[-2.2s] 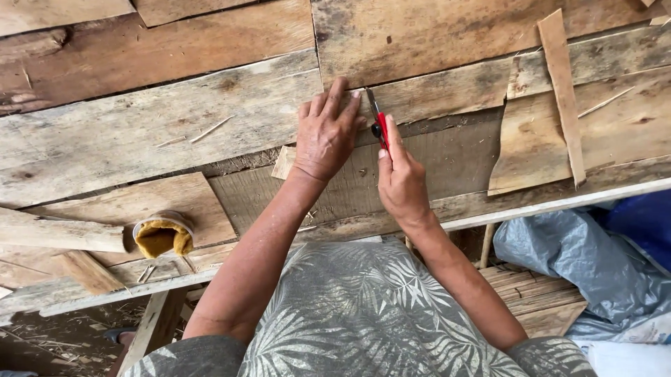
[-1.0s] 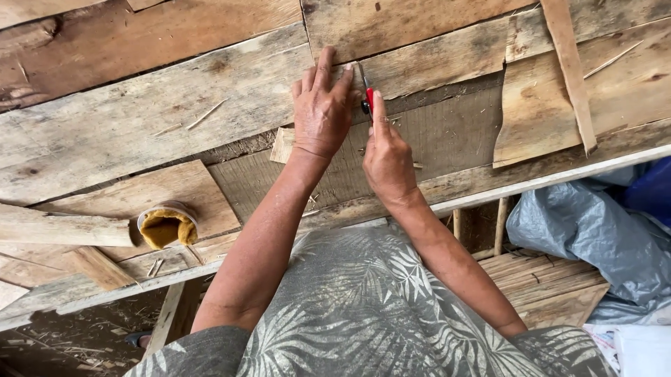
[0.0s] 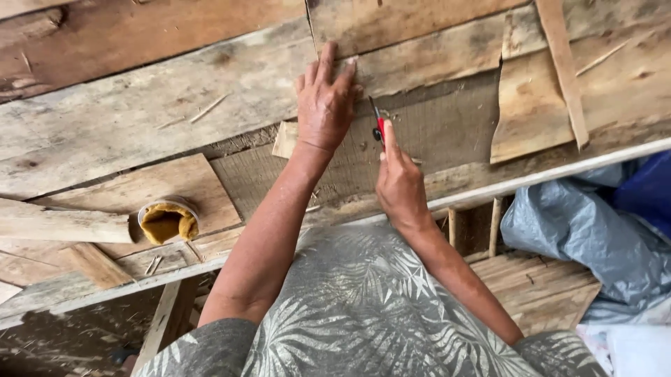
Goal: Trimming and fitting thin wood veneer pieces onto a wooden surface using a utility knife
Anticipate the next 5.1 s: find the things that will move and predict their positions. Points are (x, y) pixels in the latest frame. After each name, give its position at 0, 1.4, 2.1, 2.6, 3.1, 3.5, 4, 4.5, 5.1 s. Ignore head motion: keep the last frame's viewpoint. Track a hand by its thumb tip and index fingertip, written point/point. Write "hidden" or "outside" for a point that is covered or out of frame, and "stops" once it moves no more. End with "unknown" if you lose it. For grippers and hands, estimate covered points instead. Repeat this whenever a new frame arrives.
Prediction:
red utility knife: (380, 125) (369, 89) (373, 110) (376, 123) (446, 116) (451, 93) (436, 97) (376, 102) (386, 139)
rectangular veneer piece: (434, 58) (434, 58) (434, 58) (434, 58) (429, 64) (427, 70) (433, 82) stops
left hand: (356, 88)/(352, 63) (356, 83)/(352, 64) (357, 86)/(352, 65) (356, 87)/(352, 64) (364, 99)/(351, 71) (366, 111)/(348, 84) (372, 126)/(362, 107) (362, 92)/(352, 68) (362, 92)/(356, 69)
right hand: (385, 157)/(393, 124) (380, 130)/(381, 92) (379, 146)/(383, 113) (380, 158)/(385, 126) (434, 136)/(440, 123) (435, 110)/(452, 93) (425, 118)/(436, 102) (381, 130)/(388, 97) (392, 157)/(399, 126)

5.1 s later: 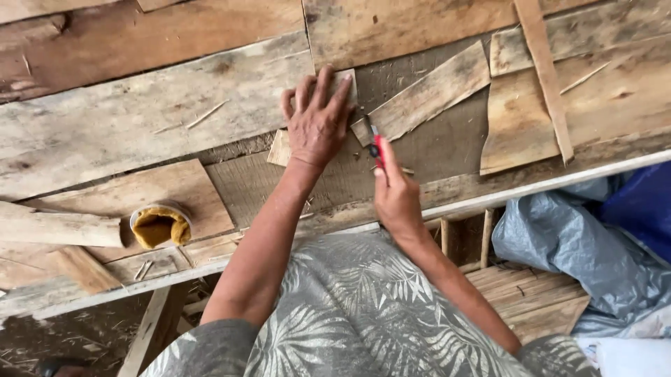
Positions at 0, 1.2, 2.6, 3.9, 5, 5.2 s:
red utility knife: (376, 146) (431, 86) (426, 137) (417, 29) (511, 63) (495, 60)
rectangular veneer piece: (424, 96) (410, 110) (405, 164) (418, 76) (423, 67) (418, 69)
left hand: (354, 100)/(349, 77) (353, 132)/(346, 111) (309, 186)/(306, 184) (368, 97)/(357, 70) (382, 91)/(367, 63) (383, 93)/(370, 65)
right hand: (382, 164)/(390, 134) (431, 87)/(444, 79) (429, 170)/(432, 153) (427, 59)/(439, 46) (496, 69)/(511, 64) (486, 71)/(501, 64)

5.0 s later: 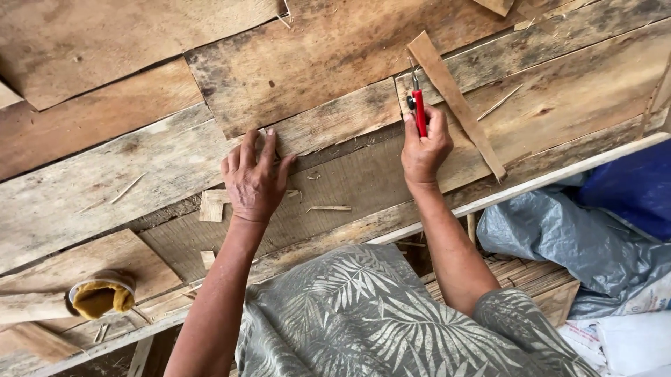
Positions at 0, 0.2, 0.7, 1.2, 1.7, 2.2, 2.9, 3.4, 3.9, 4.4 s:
red utility knife: (418, 107) (407, 103) (473, 105) (554, 135) (321, 210) (273, 202) (365, 231) (278, 284) (220, 281) (326, 293)
long narrow veneer strip: (457, 104) (457, 104) (450, 91) (528, 90) (514, 165) stops
short oblong veneer offcut: (217, 196) (217, 196) (221, 195) (224, 195) (240, 189) (200, 311) hidden hidden hidden hidden
thin pale wood splinter: (208, 290) (208, 290) (208, 290) (208, 290) (208, 290) (208, 290) (208, 290) (208, 290) (221, 276) (236, 260)
left hand: (294, 152)/(272, 130) (296, 153)/(276, 131) (253, 172)/(246, 158) (233, 206)/(201, 195) (244, 192)/(220, 194) (195, 322)/(184, 316) (219, 213)/(217, 218) (208, 212)/(209, 217) (153, 375)/(150, 368) (216, 278)/(193, 277)
right hand: (407, 113)/(418, 109) (401, 112)/(412, 107) (464, 116)/(480, 111) (535, 133)/(553, 119) (336, 208)/(334, 210) (292, 202)/(286, 200) (357, 245)/(365, 241) (269, 297)/(278, 278) (235, 267)/(230, 274) (315, 291)/(320, 288)

